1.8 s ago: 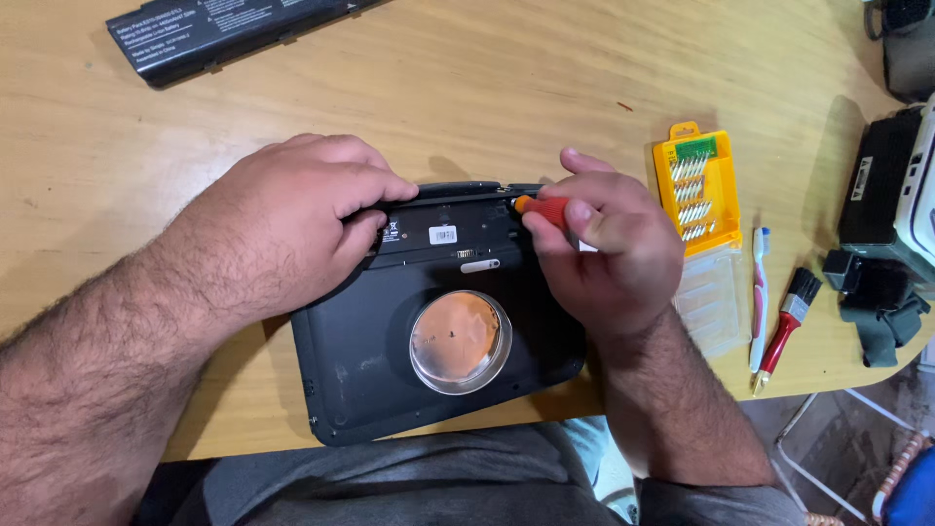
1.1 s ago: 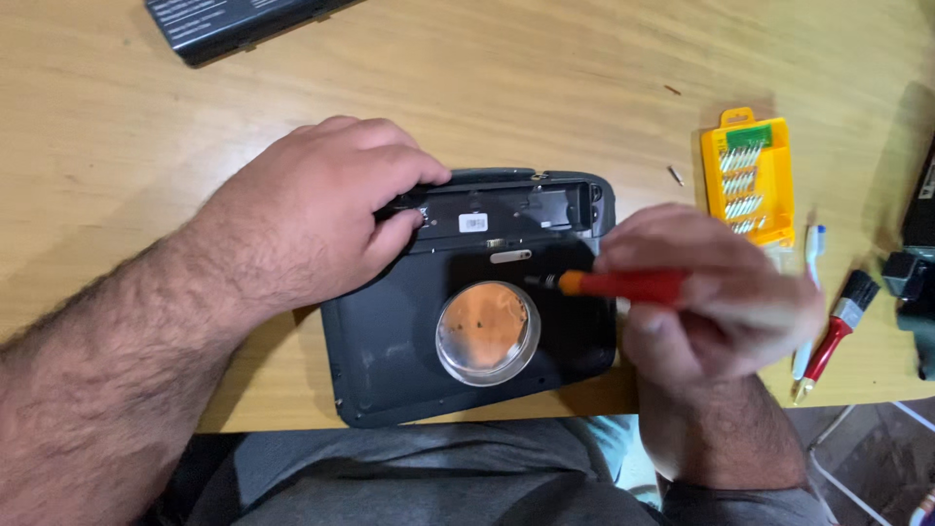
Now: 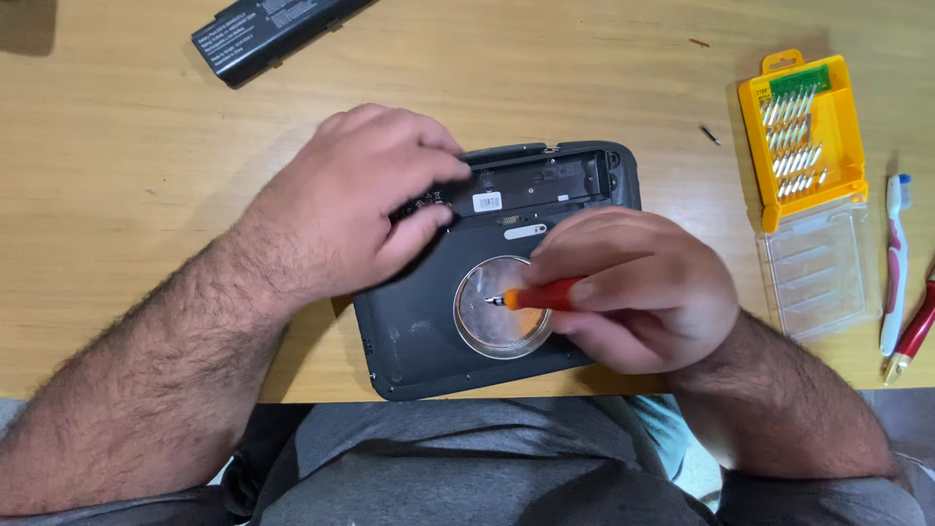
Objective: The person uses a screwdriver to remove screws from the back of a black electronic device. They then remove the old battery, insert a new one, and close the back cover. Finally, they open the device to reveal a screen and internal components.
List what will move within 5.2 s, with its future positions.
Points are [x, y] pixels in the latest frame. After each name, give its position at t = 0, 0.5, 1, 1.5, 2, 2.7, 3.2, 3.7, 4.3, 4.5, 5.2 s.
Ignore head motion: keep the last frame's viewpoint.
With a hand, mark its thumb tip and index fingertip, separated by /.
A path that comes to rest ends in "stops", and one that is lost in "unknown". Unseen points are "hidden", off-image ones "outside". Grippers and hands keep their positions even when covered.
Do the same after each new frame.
red and orange screwdriver: [546, 295] [588, 263] [590, 263] [592, 261] [607, 270] [613, 278] [627, 307] [624, 308] [620, 313] [616, 313] [600, 320]
left hand: [447, 218]/[465, 174] [496, 303]/[500, 278] [496, 279]/[495, 279] [498, 277]/[492, 273] [503, 279]/[489, 270] [496, 262]/[493, 261] [494, 277]/[493, 264] [496, 279]/[493, 267] [491, 265]/[495, 269] [496, 274]/[496, 273] [501, 281]/[495, 282]
right hand: [560, 327]/[569, 299] [640, 275]/[689, 245] [641, 280]/[693, 245] [637, 283]/[690, 249] [644, 295]/[708, 268] [657, 318]/[717, 298] [643, 345]/[731, 340] [638, 341]/[721, 341] [626, 344]/[711, 343] [623, 344]/[696, 347] [598, 378]/[666, 345]

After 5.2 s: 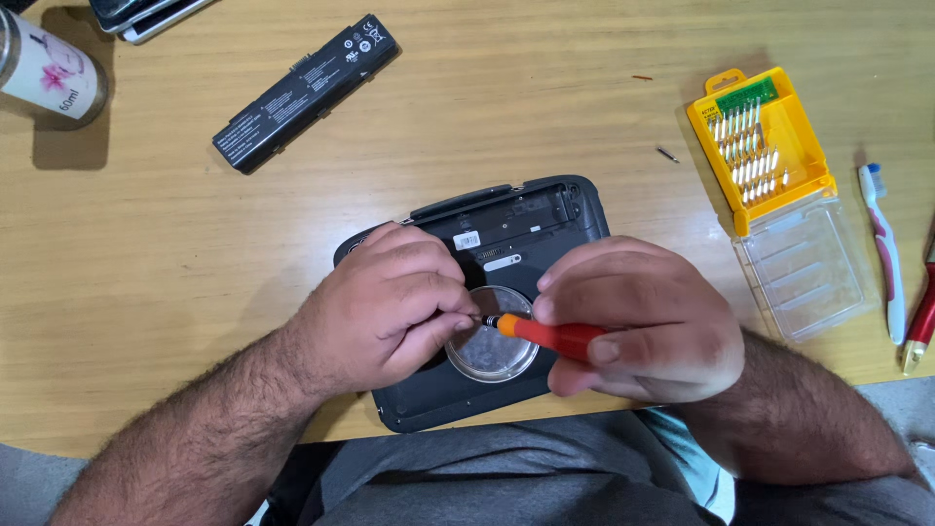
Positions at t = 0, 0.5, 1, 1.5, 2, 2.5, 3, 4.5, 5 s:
red and orange screwdriver: [549, 335] [551, 339] [552, 339] [570, 308] [603, 246] [504, 228] [492, 218] [461, 219] [446, 218]
left hand: [472, 310]/[468, 312] [472, 314]/[469, 314] [470, 323]/[479, 319] [432, 299]/[463, 267] [416, 238]/[429, 213] [395, 240]/[431, 213] [392, 237]/[433, 208] stops
right hand: [560, 389]/[598, 350] [583, 374]/[590, 346] [567, 359]/[579, 362] [601, 333]/[644, 314] [637, 257]/[679, 207] [525, 239]/[545, 216] [508, 226]/[519, 207] [497, 230]/[473, 205] [474, 223]/[439, 213]

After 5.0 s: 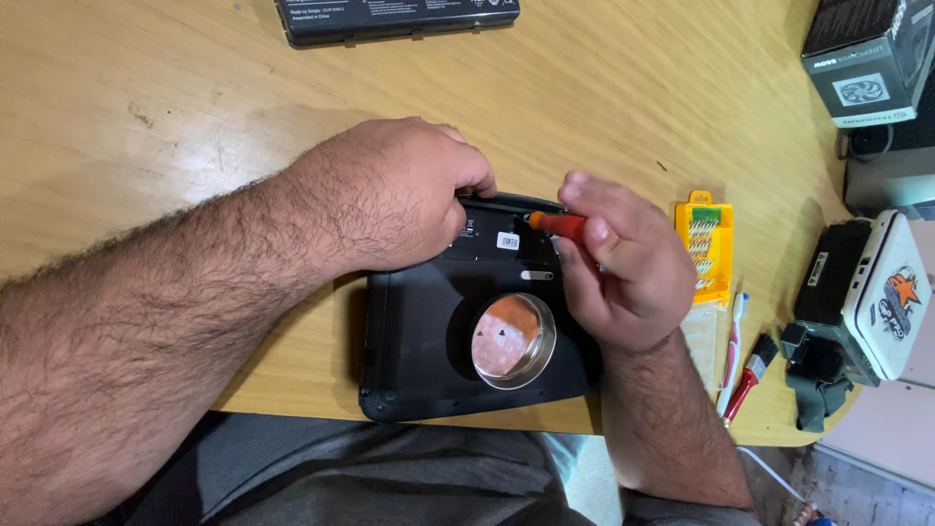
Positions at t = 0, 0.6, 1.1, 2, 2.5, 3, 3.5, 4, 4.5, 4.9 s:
red and orange screwdriver: [562, 225] [575, 219] [572, 222] [572, 234] [573, 234] [570, 238] [569, 236] [570, 234] [655, 232] [646, 230]
left hand: [441, 207]/[485, 198] [435, 206]/[485, 204] [437, 213]/[484, 202] [435, 209]/[485, 199] [435, 211]/[483, 201] [436, 212]/[484, 201] [436, 214]/[488, 201] [437, 213]/[486, 201] [468, 212]/[480, 195] [464, 215]/[473, 204]
right hand: [568, 238]/[588, 223] [565, 219]/[625, 236] [558, 223]/[620, 234] [551, 238]/[610, 243] [555, 236]/[615, 241] [554, 244]/[607, 250] [553, 243]/[608, 250] [568, 239]/[607, 239] [685, 243]/[725, 230] [668, 240]/[710, 228]

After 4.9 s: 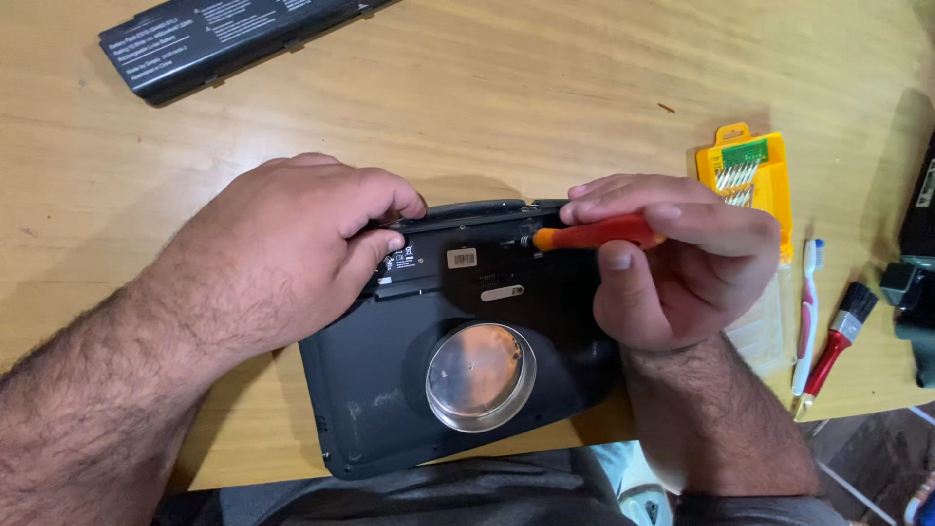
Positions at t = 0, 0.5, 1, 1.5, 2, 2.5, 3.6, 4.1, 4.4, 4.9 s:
red and orange screwdriver: [587, 235] [767, 217] [721, 235] [582, 373] [527, 395] [528, 383] [581, 344] [578, 345] [574, 344] [572, 350]
left hand: [395, 239]/[409, 221] [374, 247]/[406, 212] [386, 251]/[410, 204] [395, 268]/[412, 219] [399, 266]/[417, 219] [404, 259]/[417, 215] [476, 376]/[471, 356] [476, 371]/[472, 344] [481, 365]/[472, 349] [473, 353]/[471, 346]
right hand: [619, 242]/[671, 221] [862, 214]/[892, 193] [767, 229]/[813, 211] [598, 402]/[614, 380] [534, 415]/[550, 396] [550, 408]/[556, 383] [619, 351]/[665, 323] [617, 358]/[658, 326] [607, 360]/[639, 328] [605, 374]/[632, 342]

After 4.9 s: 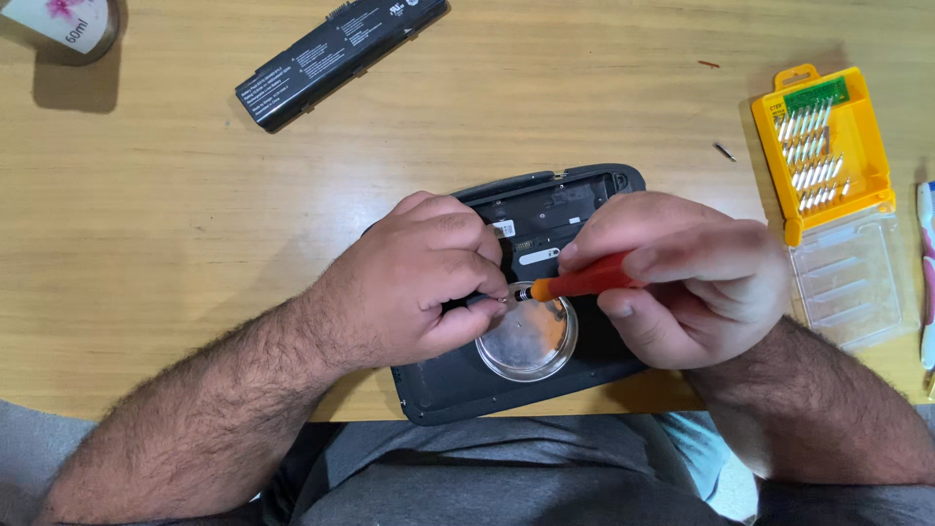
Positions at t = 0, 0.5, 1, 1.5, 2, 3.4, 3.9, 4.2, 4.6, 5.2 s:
red and orange screwdriver: [579, 282] [568, 303] [549, 310] [555, 307] [570, 272] [464, 221] [456, 215] [447, 215] [446, 219] [434, 212]
left hand: [507, 304]/[503, 296] [505, 307]/[501, 295] [505, 306]/[497, 294] [501, 302]/[507, 289] [403, 186]/[417, 184] [396, 219]/[426, 213] [391, 220]/[421, 219] [392, 217]/[412, 221] [388, 214]/[413, 218] [368, 219]/[400, 219]
right hand: [612, 302]/[633, 269] [579, 341]/[610, 312] [554, 339]/[580, 314] [574, 337]/[603, 310] [605, 292]/[649, 268] [491, 233]/[488, 214] [480, 227]/[480, 203] [480, 222]/[470, 217] [473, 222]/[484, 228] [453, 231]/[461, 212]

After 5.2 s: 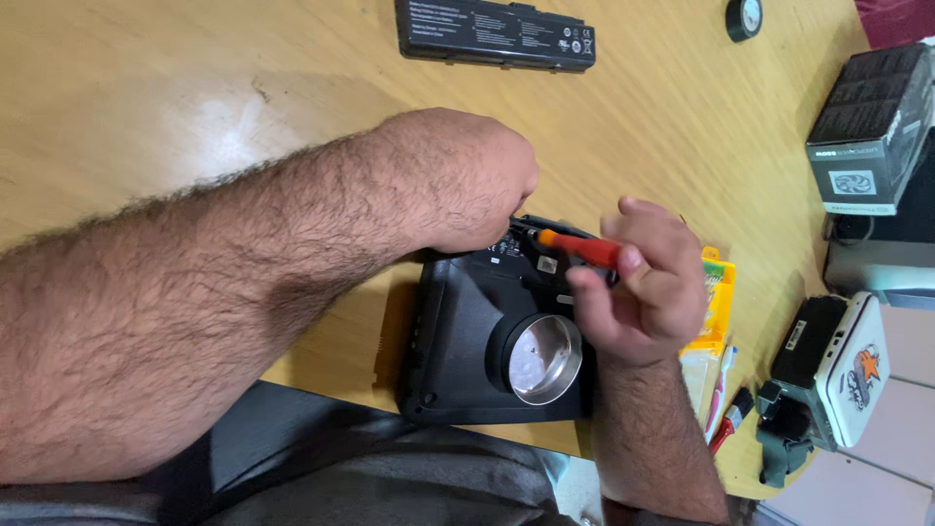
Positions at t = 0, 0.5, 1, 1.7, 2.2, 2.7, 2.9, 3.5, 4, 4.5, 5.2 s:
red and orange screwdriver: [577, 247] [567, 255] [565, 253] [550, 235] [541, 239] [566, 250] [560, 247] [561, 245] [557, 244] [566, 246] [560, 241]
left hand: [477, 211]/[491, 224] [479, 211]/[486, 221] [467, 211]/[479, 225] [472, 211]/[487, 221] [467, 214]/[481, 226] [465, 215]/[478, 226] [469, 211]/[478, 229] [463, 214]/[484, 235] [464, 213]/[486, 232] [461, 216]/[486, 230] [453, 223]/[484, 232]
right hand: [579, 270]/[622, 264] [585, 277]/[604, 269] [585, 279]/[581, 250] [574, 257]/[560, 236] [572, 265]/[550, 241] [581, 267]/[597, 266] [574, 262]/[587, 260] [573, 262]/[584, 252] [572, 260]/[584, 253] [562, 266]/[582, 225] [563, 252]/[583, 240]

